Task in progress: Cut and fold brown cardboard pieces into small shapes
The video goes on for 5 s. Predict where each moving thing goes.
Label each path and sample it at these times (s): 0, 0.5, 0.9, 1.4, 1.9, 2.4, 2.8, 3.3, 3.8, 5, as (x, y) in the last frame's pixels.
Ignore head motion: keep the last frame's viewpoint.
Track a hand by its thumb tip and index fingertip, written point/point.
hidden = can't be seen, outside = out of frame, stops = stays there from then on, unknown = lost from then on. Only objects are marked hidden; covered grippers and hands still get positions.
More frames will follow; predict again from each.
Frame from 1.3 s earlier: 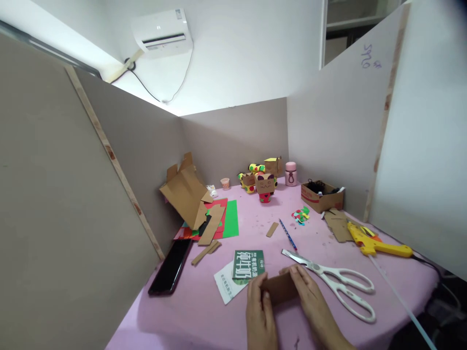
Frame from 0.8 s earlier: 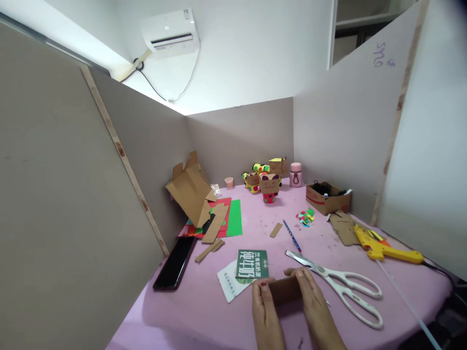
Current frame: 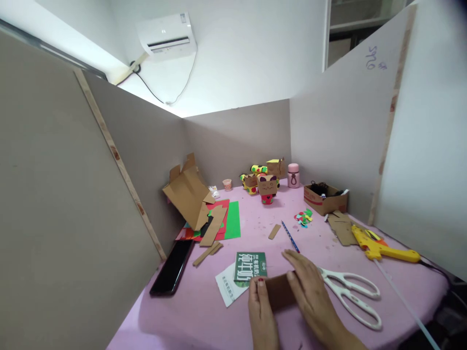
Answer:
left hand: (259, 278)/(261, 276) (270, 287)/(268, 280) (252, 279)/(257, 276) (249, 281)/(251, 275) (261, 285)/(257, 272) (264, 292)/(260, 280) (254, 282)/(263, 281) (253, 286)/(253, 278) (254, 283)/(256, 280) (256, 281)/(259, 281)
right hand: (287, 275)/(278, 258) (294, 284)/(286, 259) (302, 279)/(297, 279) (299, 273)/(296, 274) (286, 285)/(287, 267) (283, 268)/(282, 273) (285, 272)/(281, 272) (298, 296)/(298, 277) (296, 301)/(293, 285) (292, 284)/(288, 286)

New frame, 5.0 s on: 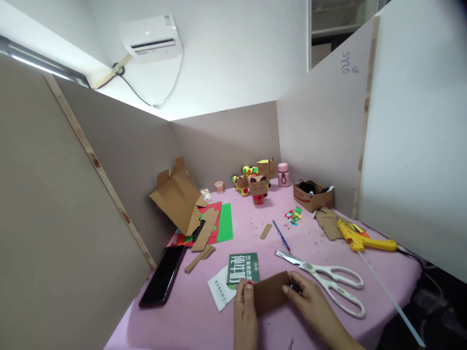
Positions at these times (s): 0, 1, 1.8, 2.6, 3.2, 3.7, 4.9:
stack of brown cardboard rectangles: (270, 293) (270, 296) (270, 295) (279, 289) (281, 290) (282, 291) (278, 303)
left hand: (248, 285)/(251, 284) (242, 287)/(255, 283) (241, 288)/(248, 279) (267, 289)/(270, 275) (270, 296)/(274, 274) (269, 296)/(274, 278) (268, 311)/(271, 287)
right hand: (282, 285)/(279, 287) (281, 288)/(275, 281) (281, 287)/(275, 287) (291, 298)/(287, 279) (293, 309)/(289, 290) (294, 298)/(293, 279) (284, 291)/(284, 287)

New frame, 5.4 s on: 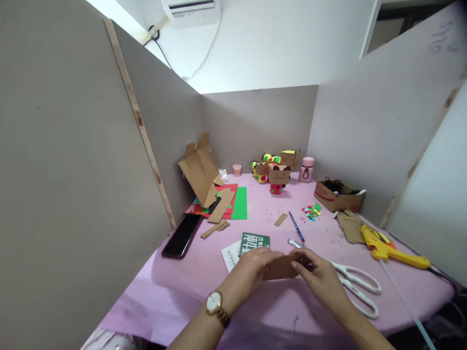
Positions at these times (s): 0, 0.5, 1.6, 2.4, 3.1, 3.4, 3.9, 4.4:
stack of brown cardboard rectangles: (280, 267) (290, 266) (289, 263) (279, 268) (301, 292) (302, 292) (294, 275) (281, 275)
left hand: (271, 264)/(288, 259) (272, 271)/(281, 251) (269, 270)/(282, 250) (259, 278)/(267, 268) (289, 304)/(292, 289) (290, 302)/(297, 285) (277, 282)/(285, 285) (265, 275)/(271, 274)
right hand: (294, 262)/(289, 259) (294, 262)/(287, 253) (297, 273)/(290, 260) (291, 271)/(286, 267) (306, 289)/(291, 275) (313, 293)/(296, 279) (306, 279)/(300, 272) (300, 273)/(291, 273)

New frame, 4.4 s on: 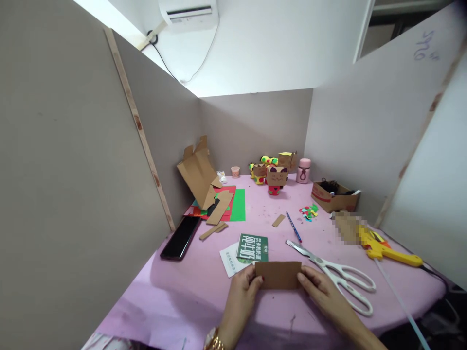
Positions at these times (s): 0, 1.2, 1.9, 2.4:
stack of brown cardboard rectangles: (278, 275) (278, 275) (293, 284) (285, 288)
left hand: (262, 275)/(268, 274) (263, 274)/(267, 275) (264, 263)/(283, 279) (279, 291)/(275, 273)
right hand: (296, 273)/(287, 273) (294, 277)/(287, 274) (309, 285)/(301, 280) (304, 284)/(303, 295)

